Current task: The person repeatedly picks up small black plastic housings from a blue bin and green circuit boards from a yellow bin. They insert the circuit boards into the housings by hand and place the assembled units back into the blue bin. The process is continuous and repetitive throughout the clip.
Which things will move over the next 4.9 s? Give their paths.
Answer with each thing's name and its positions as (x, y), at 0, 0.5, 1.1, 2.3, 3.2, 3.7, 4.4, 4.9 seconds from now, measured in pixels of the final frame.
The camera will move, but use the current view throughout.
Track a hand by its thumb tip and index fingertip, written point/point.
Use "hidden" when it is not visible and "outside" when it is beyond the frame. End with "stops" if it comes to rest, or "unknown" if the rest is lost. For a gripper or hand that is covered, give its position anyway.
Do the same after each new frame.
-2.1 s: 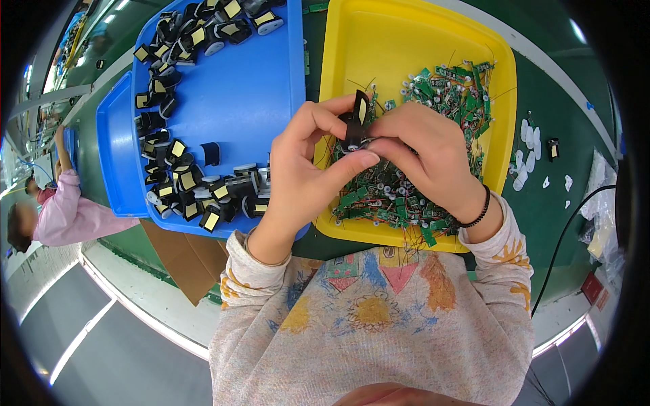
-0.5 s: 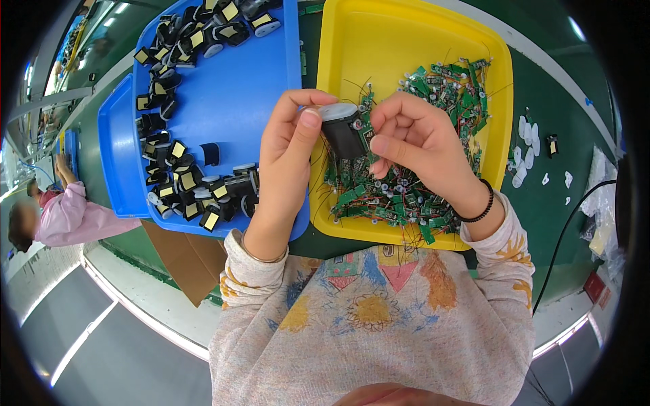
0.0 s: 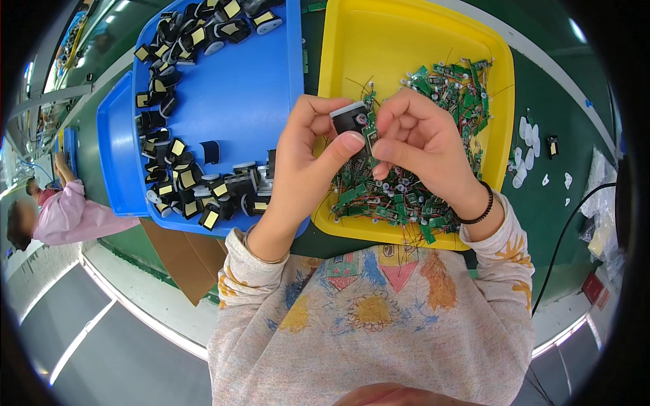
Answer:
black plastic housing with grey cap: hidden hidden hidden (327, 115) (375, 106) (371, 106) (358, 100) (360, 111)
green circuit board with wires: hidden hidden hidden hidden (392, 118) (392, 121) (378, 133) (390, 150)
left hand: (363, 139)/(344, 106) (371, 150)/(360, 98) (352, 154)/(355, 100) (327, 122)/(316, 101) (371, 146)/(365, 110) (369, 143)/(363, 114) (351, 134)/(351, 107) (346, 134)/(352, 110)
right hand: (377, 145)/(376, 130) (370, 155)/(378, 150) (371, 158)/(377, 143) (387, 118)/(384, 103) (396, 116)/(398, 97) (386, 134)/(397, 120) (371, 145)/(384, 133) (362, 159)/(370, 139)

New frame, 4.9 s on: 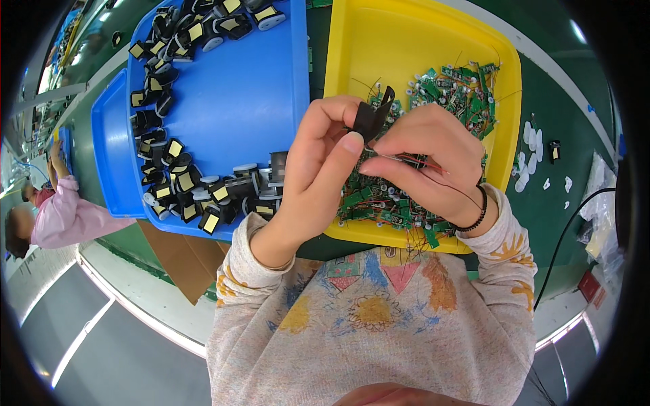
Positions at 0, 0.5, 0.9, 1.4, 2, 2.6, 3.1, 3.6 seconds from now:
black plastic housing with grey cap: (372, 116) (375, 111) (369, 118) (362, 111) (350, 109) (358, 118) (361, 116) (366, 121)
green circuit board with wires: (402, 158) (404, 139) (401, 145) (388, 126) (377, 132) (384, 127) (386, 127) (383, 132)
left hand: (356, 140)/(363, 115) (358, 141)/(363, 116) (356, 145)/(355, 126) (367, 142)/(347, 98) (346, 122)/(323, 76) (372, 141)/(343, 87) (377, 146)/(343, 94) (378, 152)/(349, 97)
right hand: (372, 166)/(383, 147) (385, 150)/(393, 129) (377, 159)/(383, 136) (388, 146)/(390, 122) (385, 147)/(383, 133) (391, 138)/(390, 126) (394, 129)/(393, 121) (390, 137)/(389, 134)

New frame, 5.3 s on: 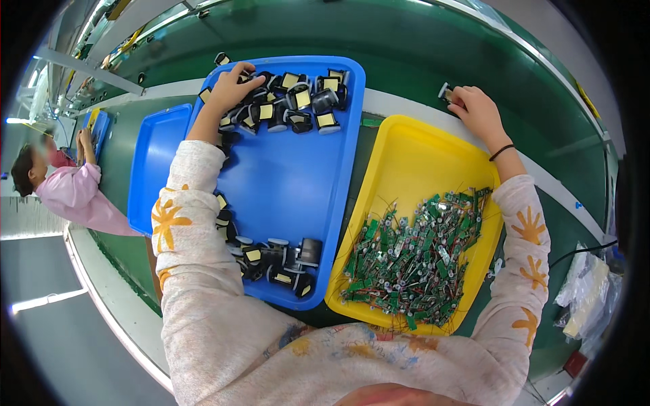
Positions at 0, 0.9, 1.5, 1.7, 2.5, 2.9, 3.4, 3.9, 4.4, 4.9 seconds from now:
black plastic housing with grey cap: hidden hidden (358, 202) (392, 228) (389, 223) (384, 219) stops
green circuit board with wires: hidden hidden (395, 218) (428, 229) (412, 240) (438, 213) (441, 220) (427, 230) (420, 233) (414, 236)
left hand: (262, 77)/(253, 69) (299, 213)/(284, 193) (372, 227)/(345, 177) (388, 254)/(386, 202) (383, 249)/(384, 228) (382, 247)/(378, 227) (382, 247)/(381, 228) (381, 247)/(378, 227) stops
right hand: (455, 107)/(459, 102) (414, 238)/(421, 224) (397, 228)/(403, 220) (437, 229)/(429, 218) (404, 246)/(409, 229) (439, 225)/(435, 200) (441, 234)/(439, 205) (414, 241)/(426, 215) (409, 241)/(416, 221) (404, 242)/(409, 221)

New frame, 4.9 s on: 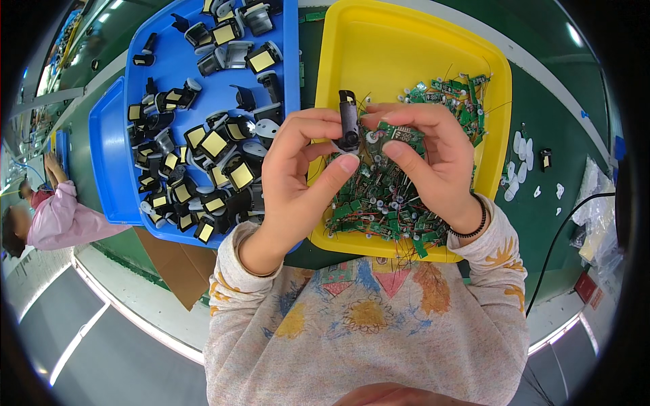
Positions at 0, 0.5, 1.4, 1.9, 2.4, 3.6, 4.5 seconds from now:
black plastic housing with grey cap: (348, 121) (352, 124) (352, 123) (356, 125) (355, 128) (345, 144) (349, 141)
green circuit board with wires: (400, 136) (399, 149) (374, 145) (371, 145) (373, 167) (359, 164) (374, 149)
left hand: (353, 161)/(342, 133) (359, 166)/(347, 136) (356, 164)/(345, 132) (355, 164)/(345, 132) (349, 161)/(345, 132) (357, 176)/(333, 165) (350, 166)/(334, 140)
right hand: (387, 146)/(388, 117) (385, 150)/(384, 127) (381, 150)/(377, 135) (379, 151)/(380, 141) (366, 164)/(371, 150) (364, 169)/(365, 160) (375, 153)/(376, 143)

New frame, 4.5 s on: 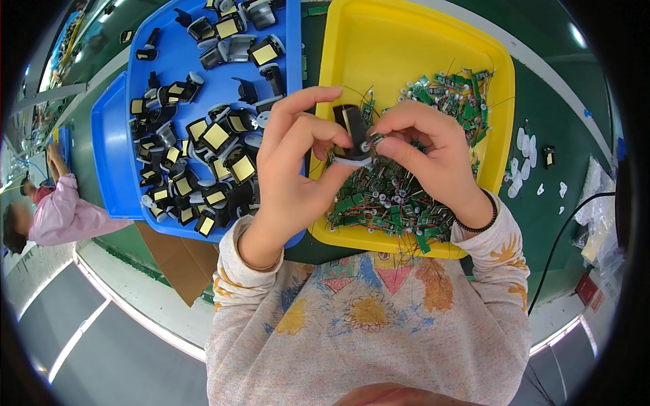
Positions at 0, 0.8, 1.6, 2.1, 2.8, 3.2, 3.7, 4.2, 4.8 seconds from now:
black plastic housing with grey cap: (351, 133) (355, 132) (352, 129) (360, 122) (355, 93) outside hidden hidden hidden
green circuit board with wires: (377, 140) (380, 144) (364, 154) (370, 147) (372, 108) outside hidden hidden hidden
black plastic housing with grey cap: (272, 78) (272, 78) (272, 78) (272, 78) (272, 78) (267, 79) (260, 81) (300, 92) (368, 106)
left hand: (352, 158)/(336, 131) (358, 148)/(345, 105) (355, 157)/(358, 105) (345, 153)/(355, 103) (322, 109)/(328, 76) (286, 75)/(271, 66) (264, 96)/(246, 89) (302, 102)/(289, 81) (363, 143)/(363, 112)
right hand: (378, 144)/(378, 134) (386, 147)/(386, 137) (369, 161)/(378, 155) (374, 157)/(383, 149) (382, 113)/(384, 108) outside (394, 158)/(389, 144) (409, 176)/(403, 158) (406, 116)/(392, 91)

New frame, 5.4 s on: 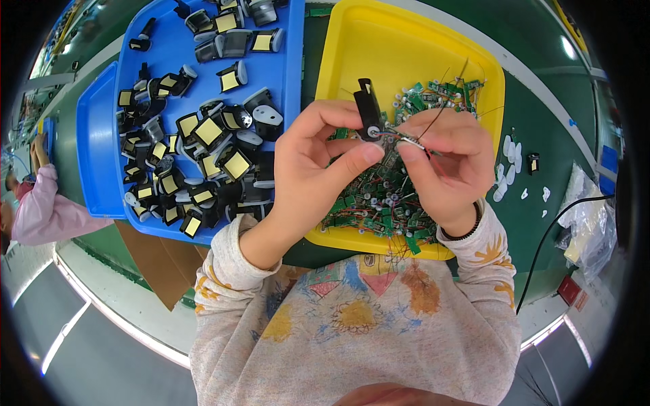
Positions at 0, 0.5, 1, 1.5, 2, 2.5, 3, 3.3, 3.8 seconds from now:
black plastic housing with grey cap: (369, 110) (364, 108) (366, 126) (355, 120) (361, 128) (361, 128) (361, 130) (363, 124) (357, 128)
green circuit board with wires: (404, 138) (397, 142) (383, 160) (379, 143) (384, 142) (386, 141) (383, 145) (375, 150) (367, 154)
left hand: (376, 155)/(363, 123) (367, 149)/(355, 120) (354, 158)/(353, 133) (371, 159)/(352, 116) (367, 147)/(351, 102) (374, 154)/(345, 106) (368, 159)/(345, 108) (367, 162)/(361, 107) (351, 158)/(353, 113)
right hand: (398, 146)/(423, 137) (393, 145)/(413, 137) (374, 161)/(394, 135) (383, 149)/(386, 132) (388, 151)/(391, 133) (391, 143)/(394, 131) (384, 145)/(377, 140) (377, 155)/(385, 150) (371, 162)/(379, 151)

